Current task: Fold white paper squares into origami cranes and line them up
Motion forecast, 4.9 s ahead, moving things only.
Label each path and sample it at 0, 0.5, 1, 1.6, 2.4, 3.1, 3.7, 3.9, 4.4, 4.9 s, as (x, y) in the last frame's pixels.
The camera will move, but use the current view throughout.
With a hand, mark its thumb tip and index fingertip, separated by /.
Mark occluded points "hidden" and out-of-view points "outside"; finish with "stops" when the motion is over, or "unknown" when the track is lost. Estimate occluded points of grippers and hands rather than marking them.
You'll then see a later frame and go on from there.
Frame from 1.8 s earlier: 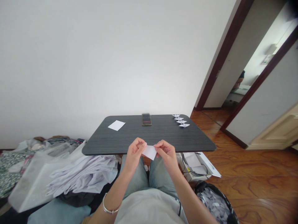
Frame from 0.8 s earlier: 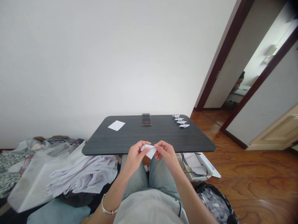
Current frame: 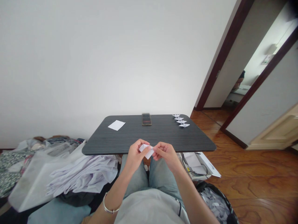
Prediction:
folded white origami paper: (147, 151) (147, 151) (146, 151) (149, 151) (150, 152) (150, 153) (151, 152) (151, 152) (152, 153) (152, 155)

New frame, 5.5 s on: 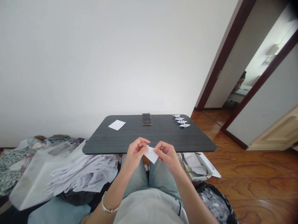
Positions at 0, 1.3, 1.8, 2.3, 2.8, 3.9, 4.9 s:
left hand: (150, 145)/(150, 144) (154, 151)/(152, 147) (152, 150)/(152, 144) (153, 149)/(152, 147) (154, 148)/(152, 148) (155, 147)/(152, 152) (149, 147)/(151, 145)

